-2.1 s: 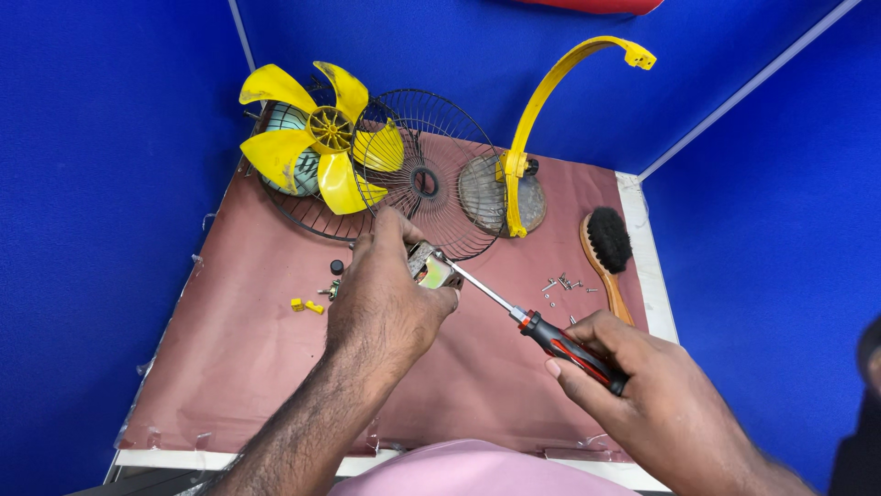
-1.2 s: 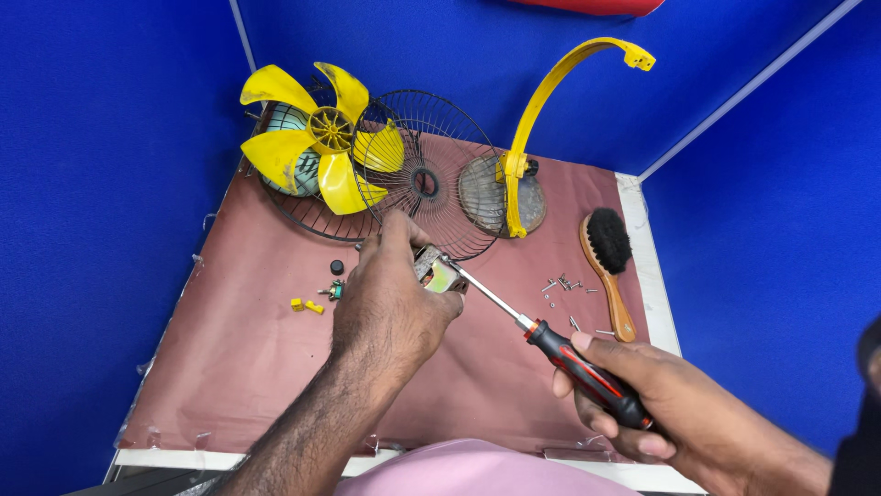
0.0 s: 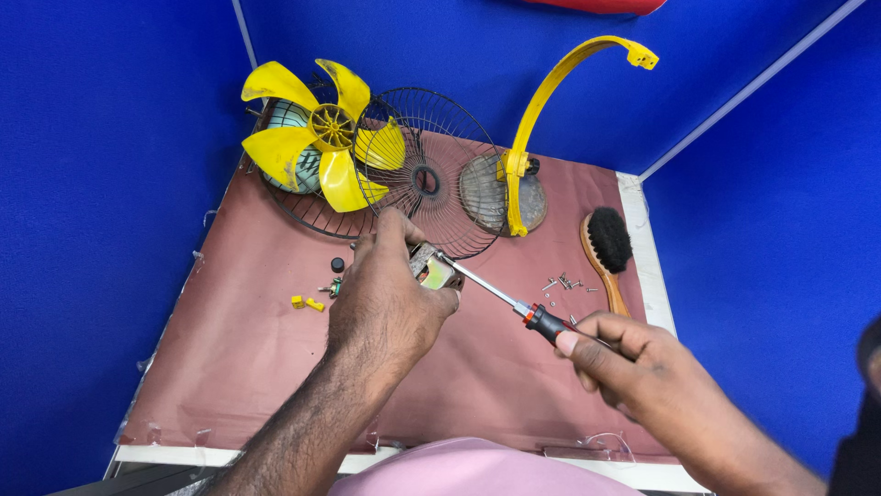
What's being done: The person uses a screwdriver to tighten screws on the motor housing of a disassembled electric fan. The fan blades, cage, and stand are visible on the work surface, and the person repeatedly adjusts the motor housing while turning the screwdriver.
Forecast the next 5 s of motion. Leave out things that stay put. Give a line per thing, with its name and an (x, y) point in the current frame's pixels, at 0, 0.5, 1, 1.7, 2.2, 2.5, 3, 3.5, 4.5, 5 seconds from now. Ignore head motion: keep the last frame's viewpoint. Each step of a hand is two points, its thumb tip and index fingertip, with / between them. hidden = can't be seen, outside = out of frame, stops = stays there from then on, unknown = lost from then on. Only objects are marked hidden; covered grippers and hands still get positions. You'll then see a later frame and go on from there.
red and black screwdriver: (538, 318) (538, 335) (541, 321) (547, 337) (541, 322) (545, 319) (546, 339) (541, 327) (541, 325) (537, 333)
right hand: (563, 343)/(585, 366) (558, 356)/(564, 392) (563, 359)/(588, 340) (585, 344)/(567, 403) (568, 367)/(586, 345) (573, 355)/(585, 340) (585, 344)/(576, 391) (559, 371)/(587, 351) (569, 369)/(591, 345) (576, 341)/(553, 390)

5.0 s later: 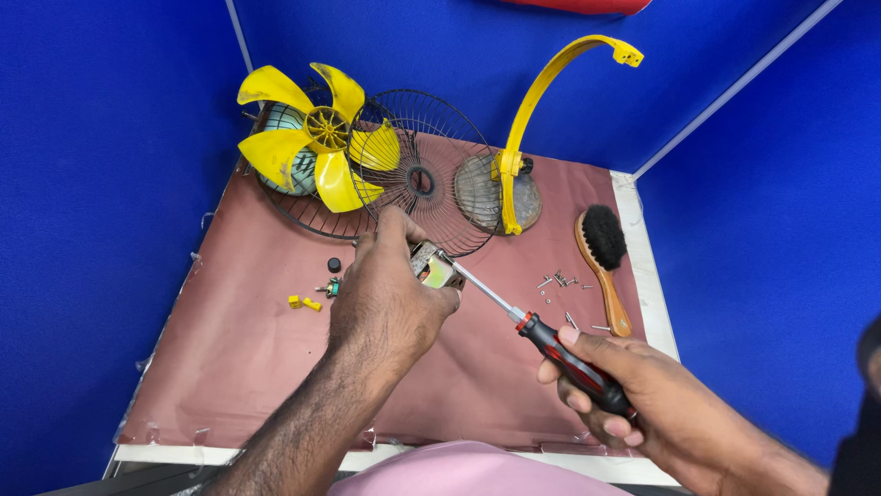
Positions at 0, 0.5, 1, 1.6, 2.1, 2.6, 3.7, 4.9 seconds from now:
red and black screwdriver: (533, 328) (533, 330) (535, 321) (537, 316) (534, 332) (532, 328) (526, 335) (608, 357)
metal fan motor: (431, 269) (429, 271) (431, 271) (431, 271) (430, 272) (431, 272) (426, 272) (498, 303)
left hand: (452, 300)/(419, 239) (450, 301)/(412, 242) (451, 301)/(412, 241) (453, 301)/(414, 242) (449, 304)/(415, 242) (449, 303)/(414, 244) (444, 306)/(409, 242) (520, 336)/(476, 274)
right hand: (571, 335)/(549, 385) (557, 348)/(573, 388) (561, 362)/(583, 333) (568, 358)/(591, 327) (578, 337)/(561, 380) (553, 375)/(583, 358) (545, 371)/(556, 383) (625, 398)/(630, 352)

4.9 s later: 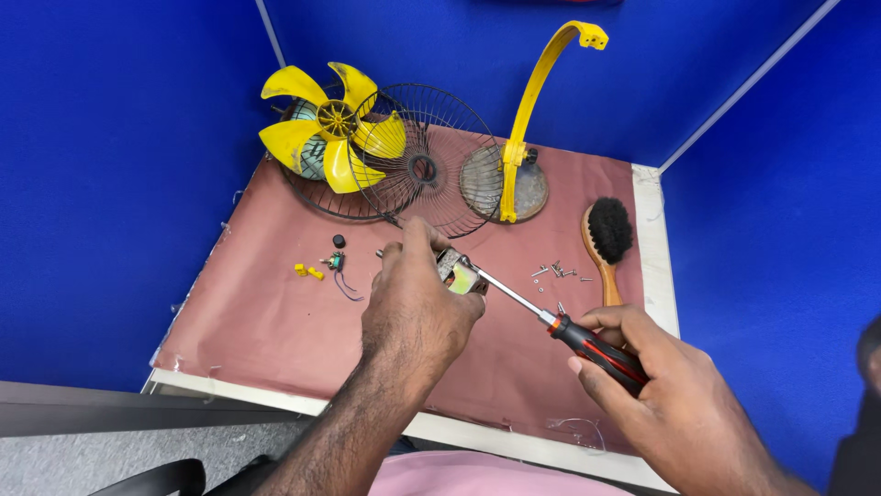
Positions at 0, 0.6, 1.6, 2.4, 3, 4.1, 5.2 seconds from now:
red and black screwdriver: (563, 328) (534, 319) (509, 300) (503, 297) (490, 298) (536, 339) (556, 274)
metal fan motor: (457, 274) (420, 267) (405, 240) (405, 240) (402, 243) (464, 287) (461, 297)
left hand: (476, 305)/(438, 247) (438, 298)/(405, 238) (417, 272)/(390, 208) (417, 269)/(390, 211) (411, 273)/(392, 219) (475, 312)/(450, 261) (465, 258)/(460, 255)
right hand: (575, 365)/(586, 323) (551, 357)/(565, 315) (553, 305)/(539, 322) (530, 314)/(521, 319) (491, 317)/(495, 302) (529, 354)/(529, 363) (545, 280)/(548, 268)

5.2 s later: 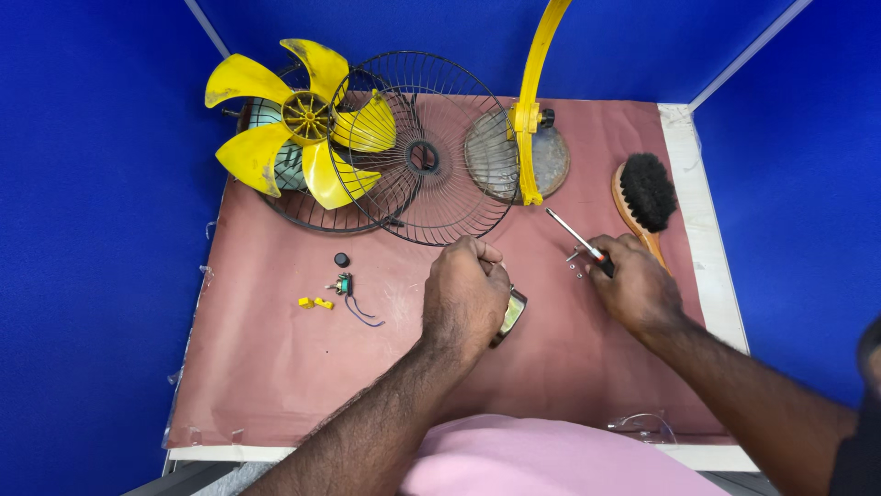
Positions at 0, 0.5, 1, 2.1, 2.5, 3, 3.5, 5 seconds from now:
red and black screwdriver: (600, 259) (582, 258) (608, 272) (594, 323) (584, 330) (607, 332) (607, 318) (591, 310)
metal fan motor: (508, 314) (508, 314) (508, 314) (508, 314) (508, 314) (508, 314) (508, 314) (499, 288)
long silver screw: hidden hidden (563, 261) hidden hidden (556, 309) (550, 304) (537, 301)
left hand: (502, 265)/(494, 261) (512, 255)/(495, 270) (534, 259)/(529, 260) (542, 298)/(553, 296) (533, 298)/(539, 299) (507, 265)/(503, 284) (490, 259)/(497, 268) (527, 313)/(468, 277)
right hand: (588, 268)/(589, 253) (578, 270)/(578, 257) (578, 264)/(571, 269) (558, 311)/(549, 322) (551, 318)/(537, 330) (567, 324)/(568, 322) (571, 309)/(567, 310) (555, 317)/(554, 310)

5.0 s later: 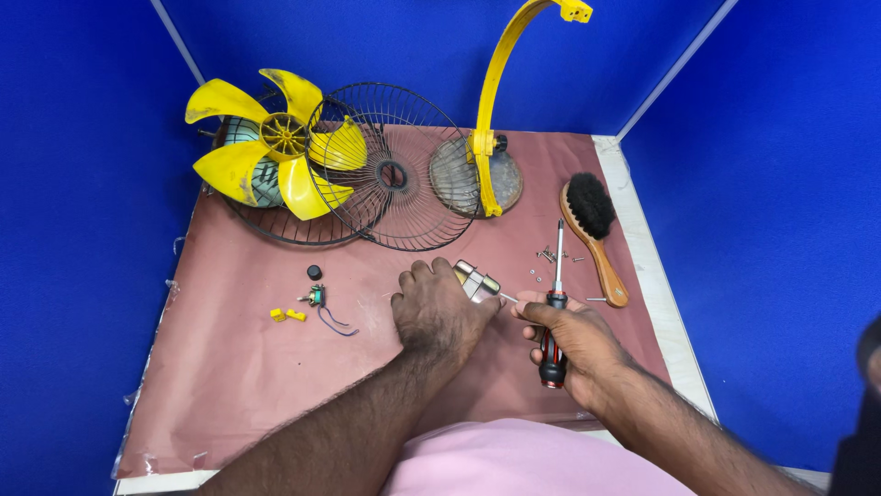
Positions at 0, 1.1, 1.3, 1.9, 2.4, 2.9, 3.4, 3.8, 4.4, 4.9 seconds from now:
red and black screwdriver: (556, 302) (553, 298) (552, 299) (563, 306) (560, 307) (596, 294) (565, 276) (558, 271) (555, 265) (556, 272)
metal fan motor: (471, 282) (483, 291) (479, 297) (488, 311) stops
long silver screw: (507, 296) (511, 293) (509, 293) hidden hidden (504, 271) (498, 268) (502, 280) (507, 279) (502, 272)
left hand: (498, 307)/(441, 277) (495, 322)/(451, 279) (496, 286)/(490, 266) (521, 298)/(520, 302) (533, 286)/(522, 281) (500, 256)/(503, 259) (488, 256)/(495, 258) (492, 271)/(496, 260) (505, 264)/(517, 271) (492, 258)/(501, 262)
right hand: (524, 310)/(522, 305) (531, 295)/(529, 303) (526, 294)/(526, 302) (538, 301)/(530, 307) (532, 305)/(529, 304) (560, 296)/(561, 290) (543, 283)/(551, 280) (531, 276)/(536, 282) (518, 272)/(517, 266) (513, 280)/(520, 275)

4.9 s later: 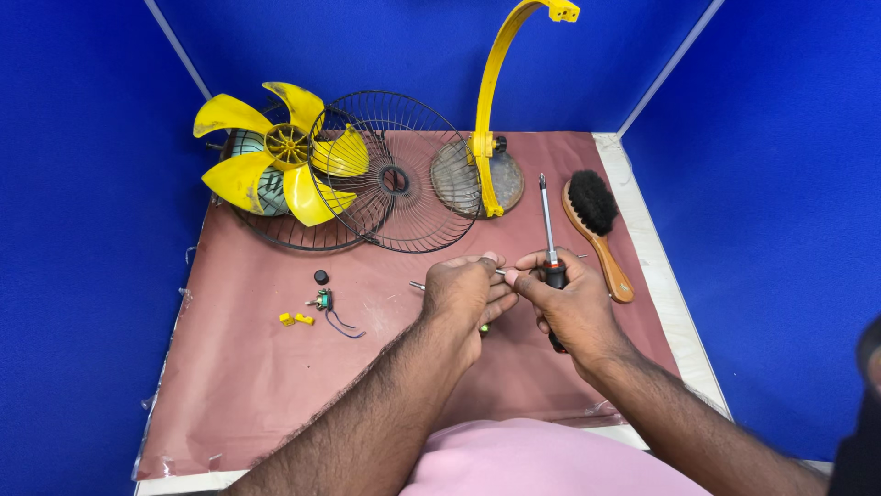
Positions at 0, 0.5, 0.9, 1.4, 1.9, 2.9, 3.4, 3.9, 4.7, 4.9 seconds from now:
red and black screwdriver: (553, 269) (553, 283) (540, 275) (531, 279) (528, 276) (520, 282) (535, 290) (551, 329) stops
metal fan motor: (483, 325) (483, 325) (471, 303) (474, 303) (475, 304) (475, 306) (478, 301) stops
long silver screw: (501, 271) (502, 280) (492, 282) stops
left hand: (491, 258)/(500, 262) (462, 254)/(460, 260) (453, 262)/(451, 263) (457, 270)/(458, 274) (458, 270)/(456, 278) stops
right hand: (512, 278)/(519, 274) (520, 289)/(523, 296) (509, 289)/(510, 287) (505, 289)/(501, 290) (500, 287)/(502, 290) (497, 286)/(502, 297) (521, 302)/(528, 289) (552, 345)/(551, 331) (552, 341)/(555, 327) (551, 340)/(554, 324)

